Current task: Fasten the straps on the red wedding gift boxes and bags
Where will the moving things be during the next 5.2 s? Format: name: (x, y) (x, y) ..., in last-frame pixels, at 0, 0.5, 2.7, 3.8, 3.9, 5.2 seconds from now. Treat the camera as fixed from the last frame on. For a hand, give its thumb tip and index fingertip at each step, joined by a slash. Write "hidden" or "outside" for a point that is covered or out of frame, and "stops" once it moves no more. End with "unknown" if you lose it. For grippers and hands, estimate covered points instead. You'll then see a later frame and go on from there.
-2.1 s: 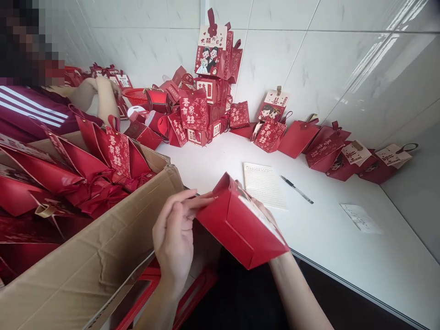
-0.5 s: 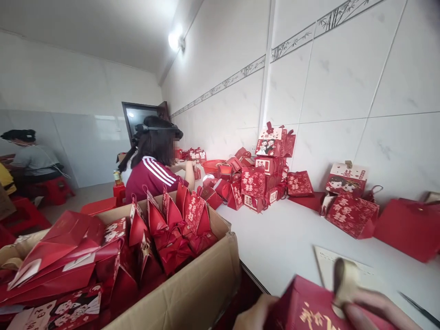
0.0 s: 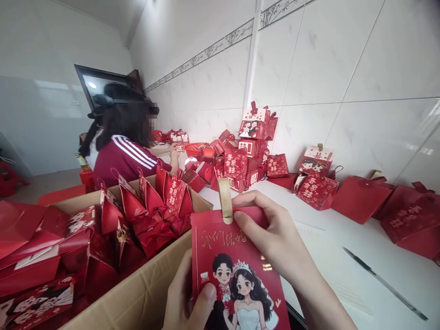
red gift box with bride and groom print and gold strap: (237, 273) (232, 260) (276, 256) (266, 279) (266, 278) (267, 239)
left hand: (218, 271)/(214, 247) (213, 265)/(203, 238) (210, 253)/(210, 228) (245, 223)/(258, 197) (244, 224)/(259, 199) (246, 229)/(268, 200)
right hand: (236, 213)/(231, 209) (238, 220)/(239, 217) (282, 207)/(294, 213) (261, 222)/(262, 217) (261, 225)/(262, 214) unknown

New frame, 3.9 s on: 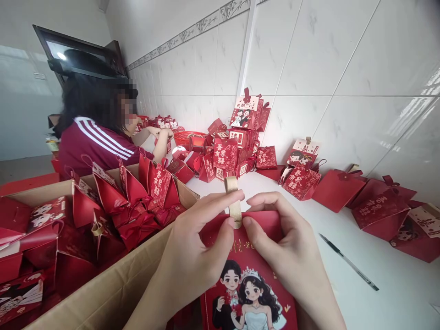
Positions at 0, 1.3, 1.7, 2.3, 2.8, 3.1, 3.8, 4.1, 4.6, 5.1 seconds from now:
red gift box with bride and groom print and gold strap: (246, 275) (250, 233) (260, 230) (250, 231) (242, 252) (239, 248) (261, 252) (274, 256) (274, 262) (273, 263)
left hand: (227, 219)/(244, 192) (229, 224)/(254, 193) (237, 227)/(265, 192) (230, 214)/(253, 188) (229, 202)/(244, 180) (227, 203)/(244, 182) (242, 207)/(263, 184) (250, 209)/(275, 186) (254, 211)/(276, 188) (250, 212)/(273, 186)

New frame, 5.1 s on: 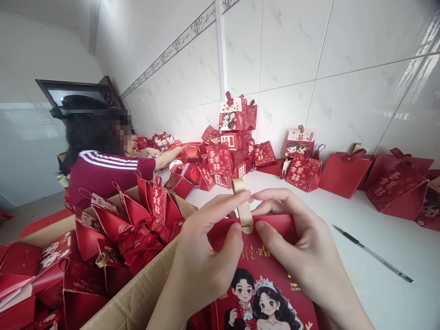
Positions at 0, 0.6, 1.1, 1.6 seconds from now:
red gift box with bride and groom print and gold strap: (260, 280) (246, 272) (263, 261) (256, 263)
left hand: (235, 223)/(253, 192) (227, 228)/(239, 198) (242, 268)/(236, 241) unknown
right hand: (256, 218)/(252, 201) (242, 227)/(240, 213) (283, 197)/(284, 185) (291, 204)/(282, 189)

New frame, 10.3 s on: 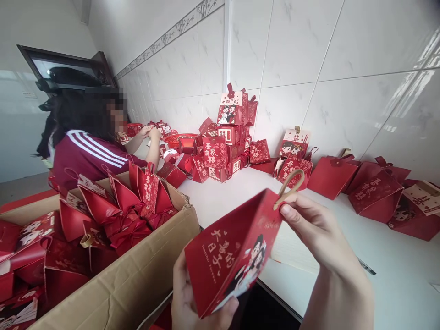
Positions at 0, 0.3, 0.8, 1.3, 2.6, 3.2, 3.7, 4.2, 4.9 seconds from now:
red gift box with bride and groom print and gold strap: (234, 254) (234, 246) (223, 237) (225, 248) (214, 210) (96, 194) (131, 193) (153, 184) hidden
black and clear pen: (366, 268) (366, 268) (366, 268) (366, 268) (366, 268) (366, 268) (366, 268) (366, 268) (356, 207)
left hand: (234, 282)/(199, 242) (228, 281)/(187, 236) (201, 249)/(178, 222) (208, 238)/(190, 235) (189, 204)/(206, 215) (109, 195)/(78, 199) (144, 185)/(133, 188) (214, 180)/(212, 157) (291, 220)/(292, 216)
right hand: (277, 203)/(273, 213) (258, 201)/(258, 209) (233, 209)/(239, 224) (228, 213)/(232, 225) (253, 196)/(249, 201) (249, 209)/(249, 211) (254, 211)/(252, 212) (358, 239)/(353, 236) (347, 230)/(353, 234)

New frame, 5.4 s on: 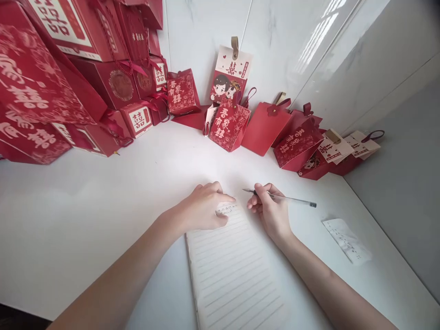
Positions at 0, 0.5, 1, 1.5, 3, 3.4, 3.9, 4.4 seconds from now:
black and clear pen: (280, 197) (274, 197) (271, 197) (271, 196) (253, 229) stops
lined notepad: (230, 270) (233, 273) (233, 273) (233, 273) (233, 273) (233, 273) (216, 290) (252, 240)
red floral gift box with gold characters: (298, 147) (298, 147) (298, 147) (298, 147) (298, 150) (263, 183) (152, 243) (158, 253)
left hand: (223, 216)/(236, 202) (230, 213)/(235, 214) (229, 214)/(237, 215) (229, 216)/(239, 215) (190, 165)/(196, 176) (203, 184)/(204, 173) (103, 226)/(108, 217) (138, 231)/(139, 223)
right hand: (256, 182)/(261, 195) (240, 195)/(251, 210) (239, 200)/(249, 213) (240, 200)/(251, 212) (312, 128)/(311, 130) (317, 169)/(312, 159) (224, 289)/(220, 245) (249, 266)/(243, 236)

